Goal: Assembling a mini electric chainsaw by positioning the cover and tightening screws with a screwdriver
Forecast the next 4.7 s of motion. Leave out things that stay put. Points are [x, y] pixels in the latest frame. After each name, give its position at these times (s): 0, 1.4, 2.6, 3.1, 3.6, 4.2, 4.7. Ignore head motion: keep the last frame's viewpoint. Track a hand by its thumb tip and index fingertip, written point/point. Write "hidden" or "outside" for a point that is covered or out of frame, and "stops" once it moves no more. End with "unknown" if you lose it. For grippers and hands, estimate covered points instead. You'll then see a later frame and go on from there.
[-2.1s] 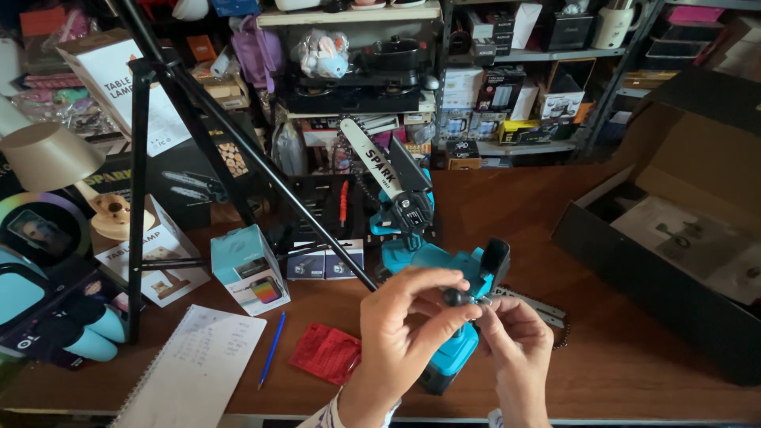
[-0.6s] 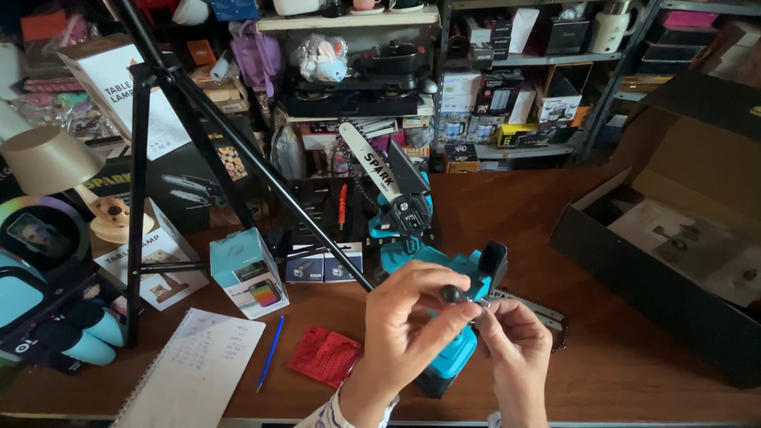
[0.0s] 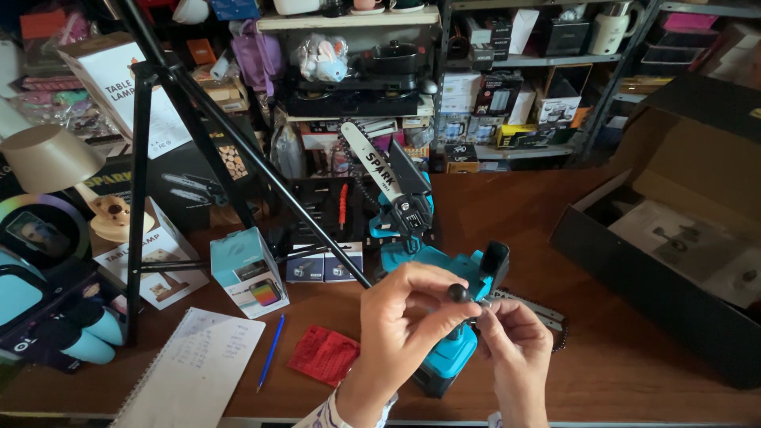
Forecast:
black-handled screwdriver: [461, 296] [454, 286] [386, 284] [429, 299] [431, 300] [411, 330] [503, 421]
left hand: [476, 309]/[457, 291] [463, 291]/[458, 271] [386, 279]/[395, 275] [467, 317]/[446, 267] [466, 319]/[438, 302] [454, 349]/[426, 330] outside/[504, 401]
right hand: [485, 308]/[483, 317] [482, 310]/[484, 318] [481, 310]/[483, 318] [477, 313]/[479, 318] [480, 310]/[481, 322] [484, 355]/[486, 347] [494, 412]/[492, 396]

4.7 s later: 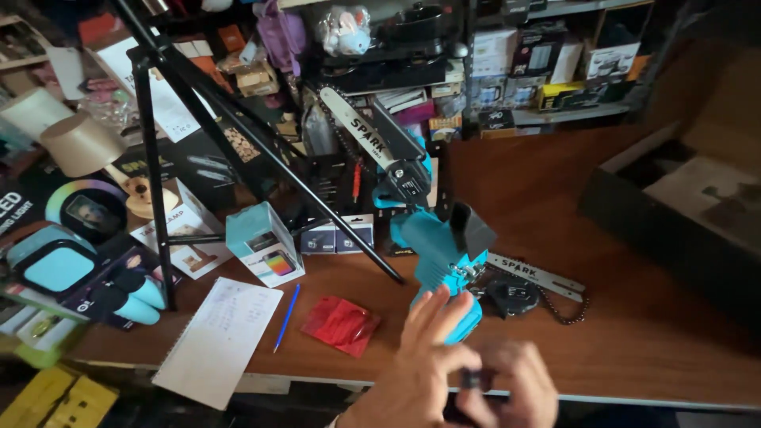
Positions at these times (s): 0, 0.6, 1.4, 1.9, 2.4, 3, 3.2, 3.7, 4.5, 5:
black-handled screwdriver: [472, 380] [522, 329] [498, 325] [510, 325] [503, 323] [496, 329] [503, 327] [509, 339] [484, 307] [489, 307]
left hand: outside/[477, 362] [455, 279]/[450, 254] [443, 280]/[438, 254] [443, 282]/[438, 253] [444, 280]/[439, 252] [443, 280]/[441, 257] [442, 279]/[440, 257] [445, 282]/[442, 257] [435, 276]/[437, 253] [437, 275]/[437, 253]
right hand: [468, 372]/[470, 358] [521, 337]/[543, 337] [497, 335]/[512, 331] [515, 332]/[530, 332] [506, 331]/[517, 329] [500, 340]/[511, 335] [507, 337]/[518, 330] [507, 330]/[491, 317] [457, 271]/[465, 272] [465, 280]/[464, 285]

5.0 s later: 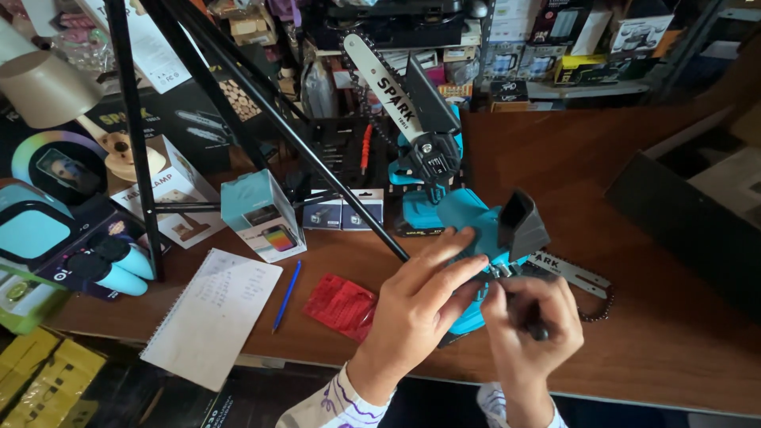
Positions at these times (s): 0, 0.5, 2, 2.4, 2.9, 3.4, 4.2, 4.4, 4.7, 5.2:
black-handled screwdriver: [529, 319] [594, 395] [602, 405] [601, 406] [574, 399] [535, 335] [519, 329] [519, 329] [521, 329] [532, 313]
teal mini chainsaw body without bar: [483, 253] [469, 259] stops
left hand: [474, 281]/[481, 259] [457, 274]/[452, 254] [467, 269]/[467, 271] [463, 264]/[462, 272] [474, 270]/[474, 272] [470, 270]/[468, 274] [466, 271]/[464, 272] [465, 273]/[463, 273] [469, 281]/[450, 252] [468, 275]/[458, 230]
right hand: [500, 284]/[501, 292] [591, 368]/[570, 354] [629, 387]/[604, 371] [629, 385]/[602, 370] [644, 410]/[600, 371] [542, 341]/[549, 336] [526, 339]/[533, 332] [529, 340]/[534, 331] [532, 341]/[536, 330] [559, 311]/[551, 317]

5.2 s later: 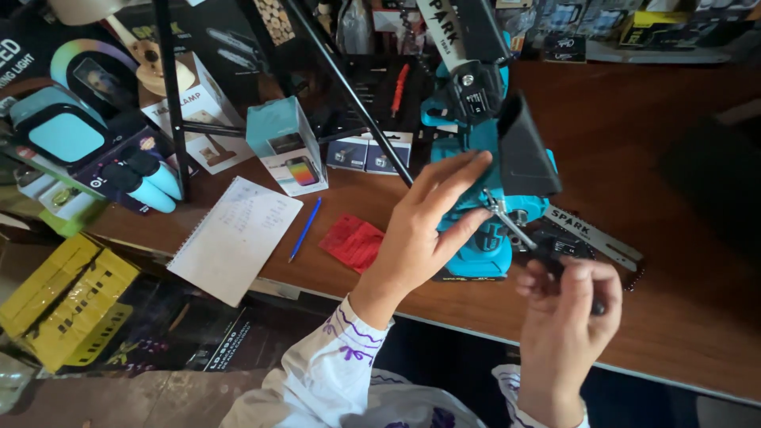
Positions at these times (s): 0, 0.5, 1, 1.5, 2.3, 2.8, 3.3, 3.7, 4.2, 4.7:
black-handled screwdriver: [549, 260] [524, 269] [545, 276] [518, 322] [398, 228] [390, 230] [378, 232] stops
teal mini chainsaw body without bar: [491, 202] [490, 199] [489, 201] [479, 203] [479, 203] [479, 203] [480, 204] [508, 208] [515, 211] [515, 208]
left hand: [486, 211]/[483, 159] [486, 211]/[482, 160] [486, 213]/[478, 162] [476, 309]/[492, 268] [387, 236]/[385, 230] [414, 229]/[399, 201] [471, 212]/[463, 163] [514, 230]/[488, 166] [523, 237]/[495, 175] [516, 234]/[493, 172]
right hand: [579, 263]/[569, 269] [533, 294]/[546, 302] [568, 289]/[565, 293] [507, 311]/[514, 311] [490, 218]/[508, 230] [492, 217]/[502, 229] [492, 214]/[506, 224] [543, 221]/[541, 223] [552, 222]/[546, 229] [549, 229]/[548, 231]

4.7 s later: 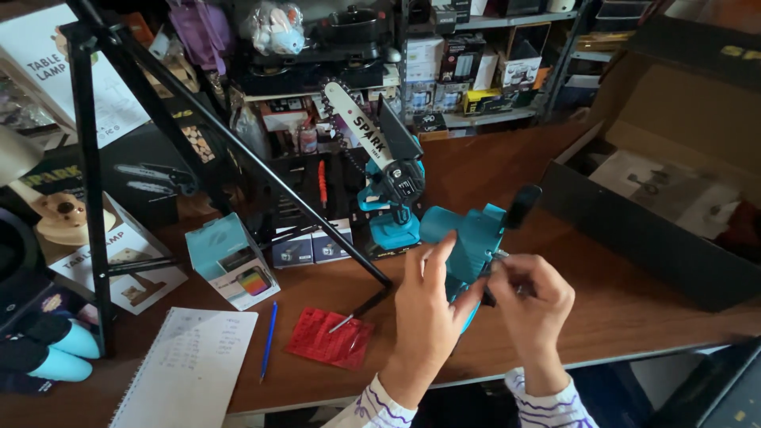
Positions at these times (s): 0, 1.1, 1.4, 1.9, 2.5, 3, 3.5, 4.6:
left hand: [482, 277]/[452, 236] [476, 280]/[445, 232] [475, 280]/[448, 234] [475, 278]/[447, 232] [474, 275]/[444, 229] [466, 279]/[441, 228] [471, 281]/[443, 229] [463, 286]/[444, 233]
right hand: [499, 267]/[500, 269] [492, 266]/[482, 282] [490, 265]/[488, 283] [486, 269]/[494, 262] [483, 268]/[493, 267] [472, 268]/[485, 262] [480, 270]/[494, 255] [473, 266]/[490, 263]

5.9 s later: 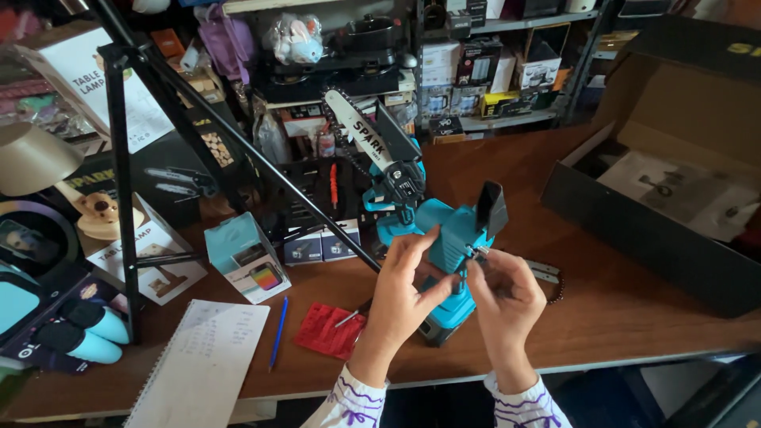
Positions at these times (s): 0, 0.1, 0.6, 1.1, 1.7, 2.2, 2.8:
teal mini chainsaw body without bar: [454, 257] [453, 256] [453, 258] [449, 254] [449, 239] [453, 247] [459, 251]

